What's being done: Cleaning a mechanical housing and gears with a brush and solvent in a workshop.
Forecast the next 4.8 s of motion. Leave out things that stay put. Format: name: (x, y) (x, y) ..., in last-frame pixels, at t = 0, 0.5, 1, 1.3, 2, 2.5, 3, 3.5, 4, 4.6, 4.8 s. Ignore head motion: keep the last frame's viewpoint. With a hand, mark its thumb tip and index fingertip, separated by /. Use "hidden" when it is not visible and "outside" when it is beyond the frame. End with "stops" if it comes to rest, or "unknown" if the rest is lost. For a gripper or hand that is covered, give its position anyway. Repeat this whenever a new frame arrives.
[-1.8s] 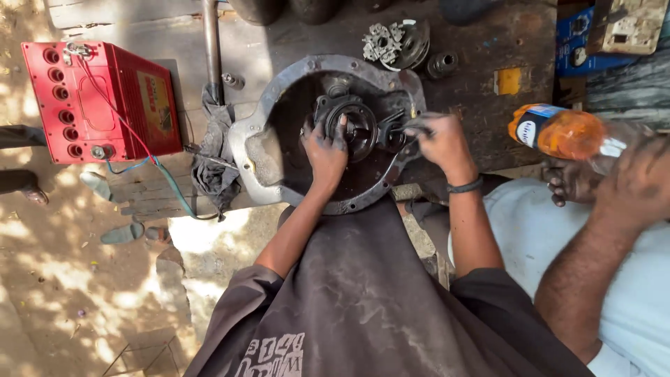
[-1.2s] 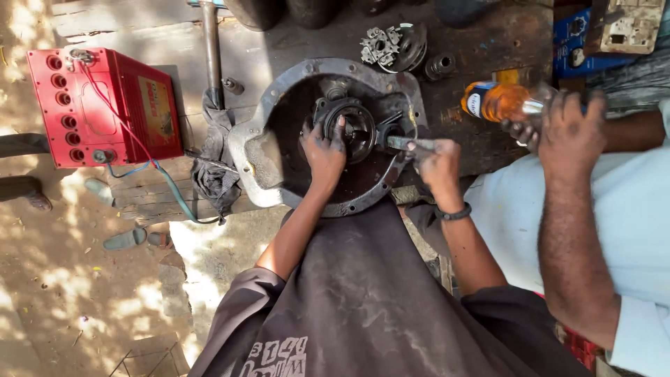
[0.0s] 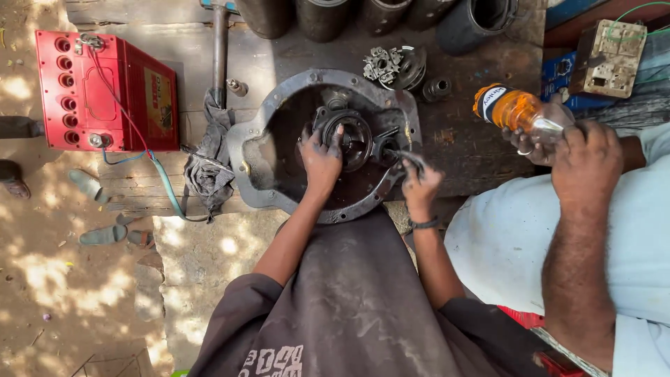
black metal pump assembly: (348, 138) (348, 138) (347, 134) (347, 138) (350, 148) (336, 148) (345, 128) (336, 120) (344, 134) (356, 151) (344, 154)
flat metal scraper blade: (406, 158) (434, 173) (392, 181) (447, 181) (423, 116) (259, 131) (182, 133) (203, 136) (220, 138) stops
white toothbrush: (209, 160) (209, 160) (209, 160) (209, 160) (209, 160) (209, 160) (209, 160) (222, 158) (305, 178) (411, 204) (423, 203)
left hand: (340, 130)/(330, 125) (340, 130)/(329, 125) (337, 124)/(328, 118) (342, 140)/(313, 118) (359, 170)/(341, 168) (354, 160)/(350, 165) (317, 164)/(326, 162) (288, 175)/(331, 166) (323, 176)/(347, 165) (343, 149)/(321, 129) (329, 151)/(335, 153)
right hand: (405, 160)/(405, 154) (429, 176)/(429, 173) (410, 186)/(404, 181) (466, 186)/(462, 180) (434, 110)/(431, 116) (252, 125)/(258, 118) (197, 111)/(193, 94) (214, 172)/(215, 176) (281, 208)/(285, 192) (401, 221)/(403, 214) (413, 218)/(416, 209)

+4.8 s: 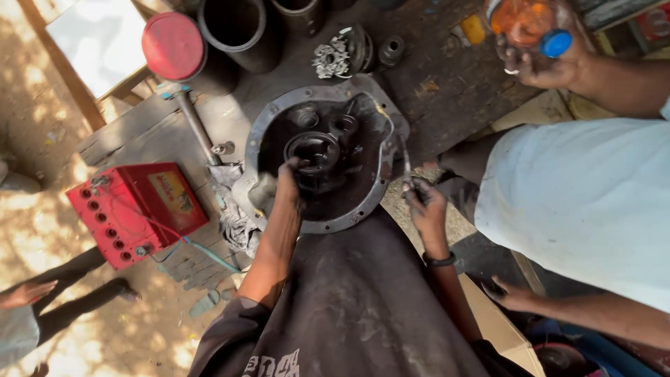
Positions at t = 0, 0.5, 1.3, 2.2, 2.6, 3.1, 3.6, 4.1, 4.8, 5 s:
black metal pump assembly: (314, 157) (319, 179) (327, 171) (336, 169) (336, 169) (335, 167) (326, 171) stops
white toothbrush: (408, 173) (405, 167) (408, 181) (381, 212) (374, 191) (367, 182) (365, 186) (362, 194) (349, 186) (344, 195)
left hand: (297, 161)/(308, 159) (300, 176)/(318, 168) (329, 163)/(307, 170) (358, 152)/(330, 147) (344, 153)/(332, 146) (325, 155)/(323, 142) (331, 157)/(318, 152) (334, 153)/(316, 148) (320, 141)/(316, 141) (322, 142)/(316, 141)
right hand: (406, 192)/(406, 181) (405, 182)/(405, 176) (413, 195)/(414, 182) (393, 221)/(395, 214) (378, 204)/(368, 190) (379, 194)/(368, 182) (376, 202)/(363, 185) (374, 210)/(375, 207) (361, 208)/(357, 194) (360, 214)/(354, 197)

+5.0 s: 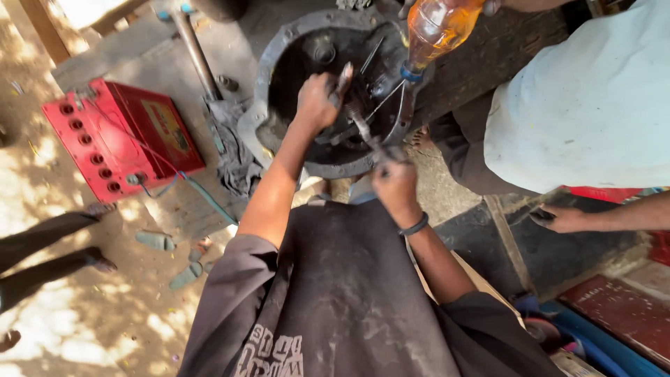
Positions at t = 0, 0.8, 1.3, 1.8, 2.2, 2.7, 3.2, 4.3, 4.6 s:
black metal pump assembly: (341, 115) (350, 117) (347, 108) (345, 107) (340, 110) (353, 118) (360, 125) (352, 110) (348, 109)
white toothbrush: (367, 136) (381, 133) (379, 131) (379, 132) (380, 122) (378, 104) (384, 108) (387, 148) (390, 139)
left hand: (341, 86)/(333, 86) (354, 85)/(340, 91) (358, 80)/(345, 78) (363, 90)/(343, 88) (349, 86)/(341, 83) (347, 88)/(350, 81) (339, 99)/(348, 83) (367, 85)/(357, 87) (357, 80)/(342, 89)
right hand: (384, 157)/(379, 138) (394, 157)/(388, 147) (386, 158)/(384, 147) (384, 167)/(380, 153) (396, 146)/(391, 135) (419, 119)/(394, 99) (419, 110)/(409, 103) (411, 156)/(410, 154) (397, 168)/(398, 171)

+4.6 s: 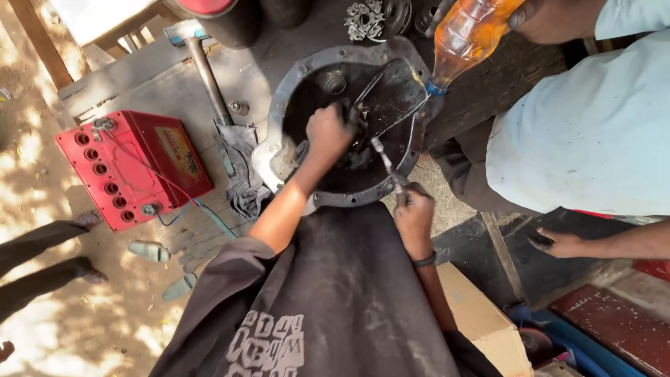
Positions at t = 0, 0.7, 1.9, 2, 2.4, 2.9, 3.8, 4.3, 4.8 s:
black metal pump assembly: (348, 136) (348, 144) (332, 156) (331, 154) (335, 150) (330, 149) (335, 156) (333, 156) (325, 158)
white toothbrush: (388, 165) (387, 164) (362, 177) (364, 184) (345, 149) (343, 147) (340, 162) (332, 151) (325, 176)
left hand: (357, 109)/(342, 116) (355, 112)/(343, 121) (348, 135)/(328, 140) (346, 131)/(335, 129) (326, 122)/(316, 132) (324, 119)/(317, 135) (319, 136)/(326, 125) (311, 131)/(320, 135) (307, 134)/(325, 136)
right hand: (396, 193)/(397, 196) (406, 189)/(399, 179) (360, 208)/(365, 212) (360, 215)/(365, 221) (337, 180)/(341, 186) (338, 175)/(343, 177) (343, 184)/(347, 177) (339, 176)/(344, 163) (340, 198)/(341, 177)

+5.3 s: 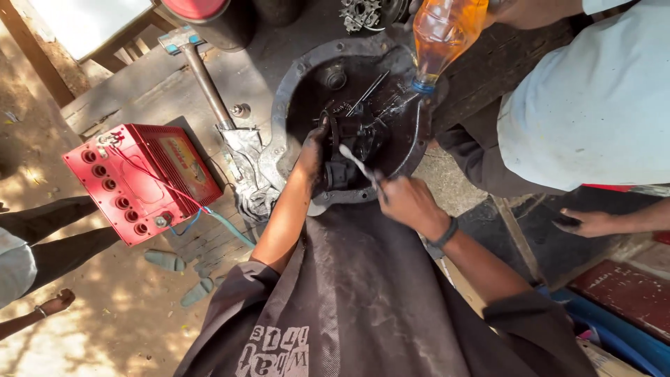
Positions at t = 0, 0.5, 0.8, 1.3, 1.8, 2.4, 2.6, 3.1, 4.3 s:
white toothbrush: (364, 170) (370, 164) (376, 179) (373, 167) (371, 180) (376, 145) (376, 142) (377, 167) (363, 159)
left hand: (325, 123)/(347, 124) (337, 120)/(354, 133) (337, 118)/(354, 125) (341, 115)/(361, 123) (338, 116)/(356, 128) (335, 116)/(352, 125) (331, 116)/(346, 131) (337, 119)/(347, 138) (324, 128)/(348, 132)
right hand: (379, 186)/(383, 180) (385, 181)/(386, 170) (383, 197)/(389, 201) (379, 194)/(384, 199) (373, 196)/(380, 204) (399, 153)/(394, 140) (401, 154)/(405, 153) (392, 182)/(397, 186) (391, 166)/(386, 159)

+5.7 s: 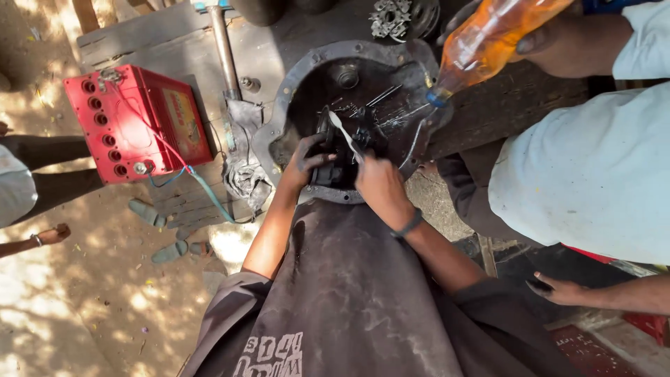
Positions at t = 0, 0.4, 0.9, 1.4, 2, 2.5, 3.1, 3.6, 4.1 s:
black metal pump assembly: (345, 147) (336, 147) (333, 139) (331, 132) (338, 124) (330, 127) stops
white toothbrush: (349, 139) (345, 148) (334, 170) (341, 182) (327, 186) (331, 174) (331, 174) (318, 172) (311, 196)
left hand: (330, 158)/(325, 138) (306, 147)/(323, 145) (286, 148)/(314, 140) (285, 142)/(311, 134) (297, 152)/(307, 131) (312, 133)/(315, 126) (311, 138)/(312, 127) (312, 146)/(321, 128) (312, 136)/(327, 130)
right hand: (361, 165)/(364, 164) (359, 171)/(362, 171) (354, 194)/(357, 189) (354, 205)/(359, 202) (334, 212)/(341, 210) (328, 205)/(331, 203) (322, 200)/(325, 204) (310, 212)/(313, 213) (310, 224)/(315, 225)

